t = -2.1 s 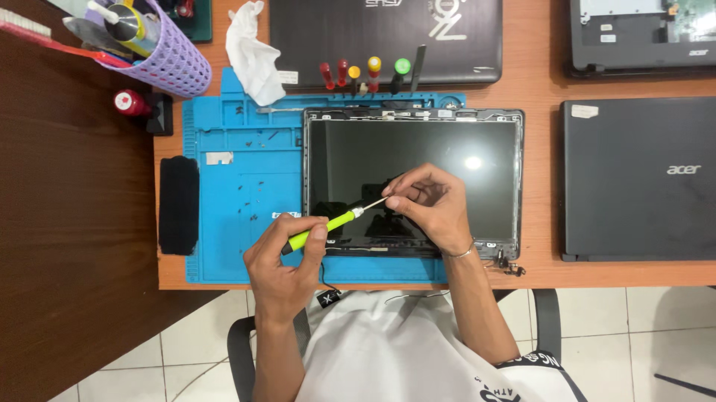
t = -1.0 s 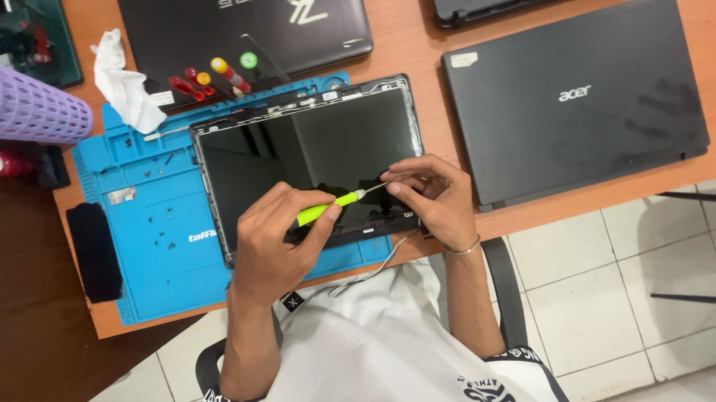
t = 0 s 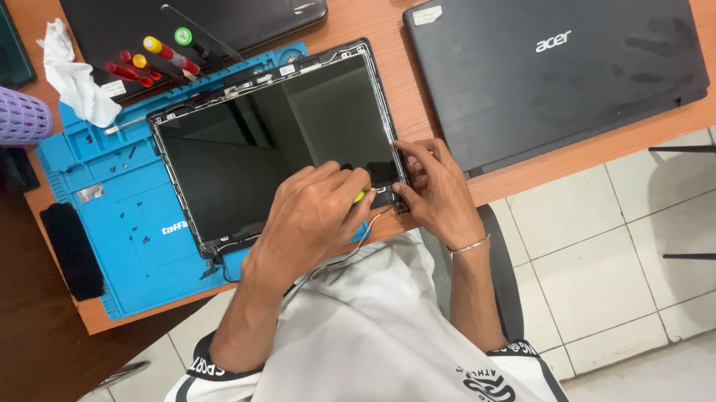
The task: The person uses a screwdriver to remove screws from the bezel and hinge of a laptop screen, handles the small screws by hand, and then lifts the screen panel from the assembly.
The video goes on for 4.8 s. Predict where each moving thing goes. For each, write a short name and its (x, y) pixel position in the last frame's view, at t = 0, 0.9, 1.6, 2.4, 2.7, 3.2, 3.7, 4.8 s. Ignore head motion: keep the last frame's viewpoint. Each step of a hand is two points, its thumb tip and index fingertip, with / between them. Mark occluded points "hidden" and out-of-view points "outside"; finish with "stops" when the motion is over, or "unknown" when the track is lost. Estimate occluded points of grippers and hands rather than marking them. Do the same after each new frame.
lime green screwdriver: (360, 197) hidden hidden hidden hidden hidden hidden (346, 192)
left hand: (371, 192)/(357, 195) (366, 199)/(383, 189) (372, 200)/(373, 196) (368, 206)/(375, 194) (364, 201)/(367, 195) (362, 202)/(368, 189) (377, 203)/(386, 189) (346, 202)/(329, 197)

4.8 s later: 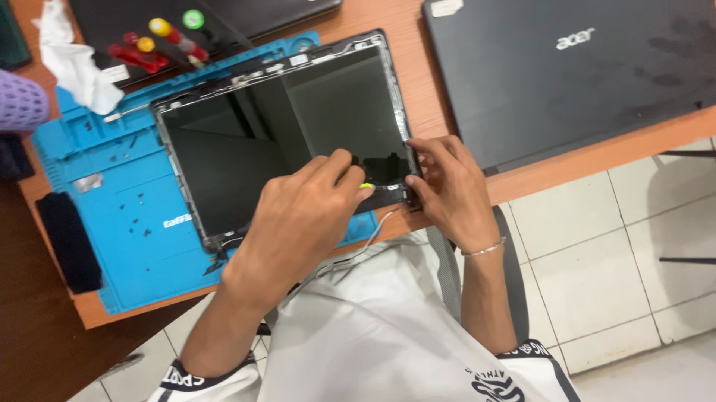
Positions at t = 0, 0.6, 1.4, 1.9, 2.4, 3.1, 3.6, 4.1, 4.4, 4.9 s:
lime green screwdriver: (366, 185) (168, 251) (131, 268) (112, 271) (108, 256) (91, 243) (93, 210) (80, 232) (77, 248) (79, 257)
tiny black screw: hidden hidden hidden hidden hidden hidden (120, 171) (106, 189) (125, 200) (133, 205)
left hand: (365, 196)/(348, 190) (164, 260)/(161, 247) (133, 281)/(123, 262) (107, 284)/(106, 269) (104, 268)/(104, 254) (90, 255)/(85, 239) (94, 223)/(87, 208) (82, 246)/(72, 229) (80, 265)/(66, 249) (82, 271)/(66, 255)
right hand: (407, 181)/(408, 144) (239, 217)/(222, 193) (186, 243)/(160, 229) (174, 240)/(154, 226) (162, 217)/(156, 211) (152, 210)/(150, 202) (150, 196)/(122, 170) (134, 201)/(111, 178) (126, 212)/(117, 200) (133, 211)/(133, 206)

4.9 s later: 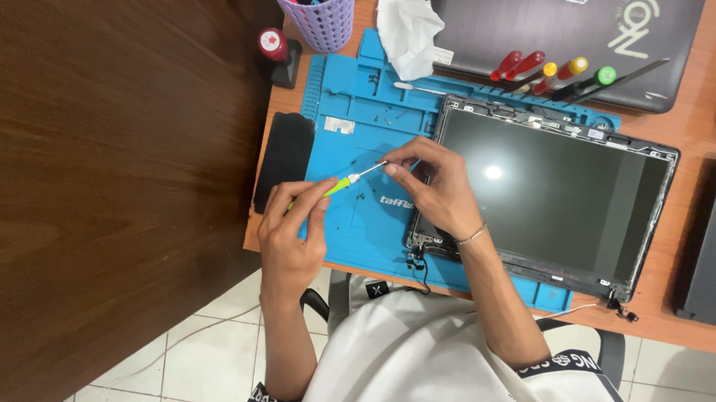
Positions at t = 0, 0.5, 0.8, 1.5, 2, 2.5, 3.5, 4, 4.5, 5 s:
lime green screwdriver: (339, 185) (386, 197) (481, 216) hidden hidden hidden hidden hidden hidden hidden
tiny black screw: (387, 162) (430, 183) (498, 205) hidden hidden hidden hidden hidden hidden hidden
left hand: (328, 198)/(333, 179) (375, 208)/(392, 188) (468, 226)/(477, 209) (639, 300)/(630, 296) (610, 295)/(628, 292) (616, 299)/(647, 297) (607, 290)/(623, 282) (609, 291)/(629, 286) (617, 293)/(628, 289) (630, 302)/(641, 292)
right hand: (386, 168)/(385, 163) (432, 189)/(428, 178) (498, 210)/(496, 195) (623, 285)/(635, 262) (611, 286)/(632, 263) (614, 288)/(631, 262) (605, 287)/(631, 262) (606, 288)/(629, 262) (602, 288)/(629, 262) (597, 292)/(614, 275)

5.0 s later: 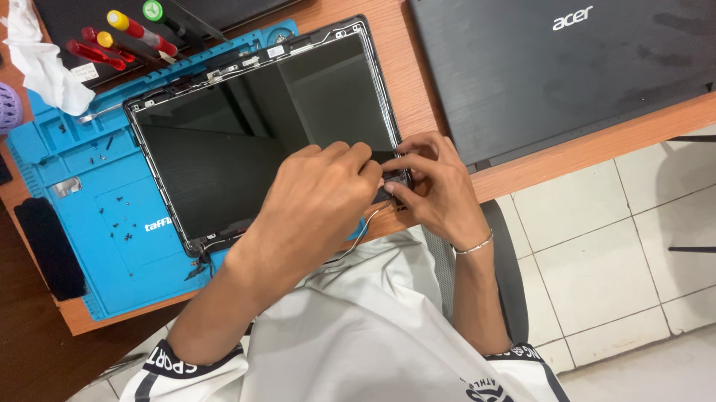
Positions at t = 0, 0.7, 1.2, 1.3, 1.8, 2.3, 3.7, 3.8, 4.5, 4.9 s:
left hand: (358, 197)/(362, 180) (355, 193)/(360, 183) (355, 195)/(363, 182) (358, 194)/(364, 181) (357, 193)/(363, 180) (356, 194)/(368, 179) (357, 201)/(357, 194) (360, 204)/(361, 198) (360, 200)/(360, 188) (362, 207)/(361, 202)

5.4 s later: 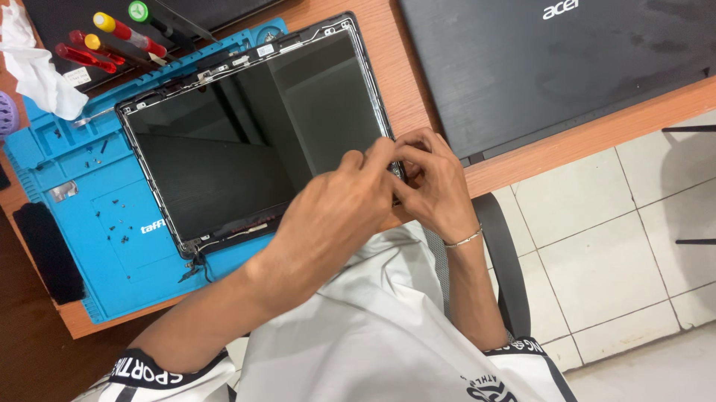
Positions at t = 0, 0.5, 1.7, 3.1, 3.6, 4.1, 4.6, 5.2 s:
left hand: (353, 197)/(353, 193) (360, 187)/(352, 184) (364, 195)/(356, 186) (373, 192)/(369, 181) (353, 195)/(351, 184) (370, 201)/(370, 175) (368, 201)/(370, 186) (329, 213)/(353, 179)

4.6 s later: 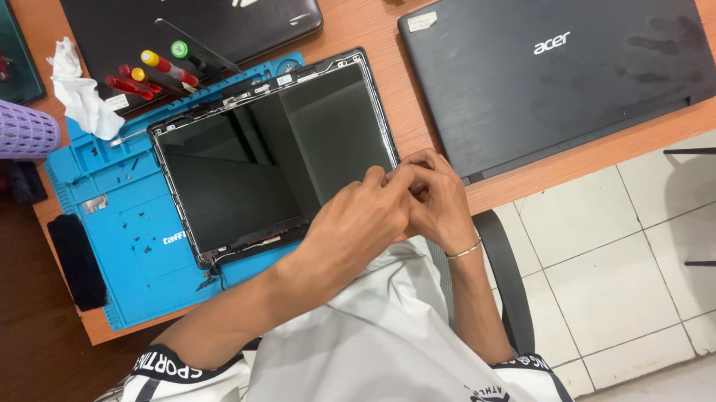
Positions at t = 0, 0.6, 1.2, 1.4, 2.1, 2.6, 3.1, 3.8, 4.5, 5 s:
lime green screwdriver: hidden hidden (258, 138) (241, 98) hidden hidden hidden (269, 63) (285, 50) (285, 50)
laptop screen assembly: (279, 157) (279, 157) (279, 157) (279, 157) (279, 157) (279, 157) (279, 157) (279, 157) (286, 172) (274, 177)
left hand: (373, 213)/(375, 200) (337, 224)/(359, 193) (209, 134)/(189, 122) (183, 88)/(160, 69) (224, 31)/(204, 19) (217, 15)/(198, 4) (226, 32)/(206, 23) (164, 35)/(137, 2) (178, 205)/(173, 193) (168, 210)/(163, 199)
right hand: (396, 186)/(392, 175) (395, 185)/(390, 170) (323, 145)/(320, 130) (294, 128)/(292, 110) (267, 82)/(267, 49) (262, 80)/(265, 50) (269, 80)/(268, 54) (273, 81)/(268, 49) (372, 128)/(387, 88) (359, 132)/(368, 92)

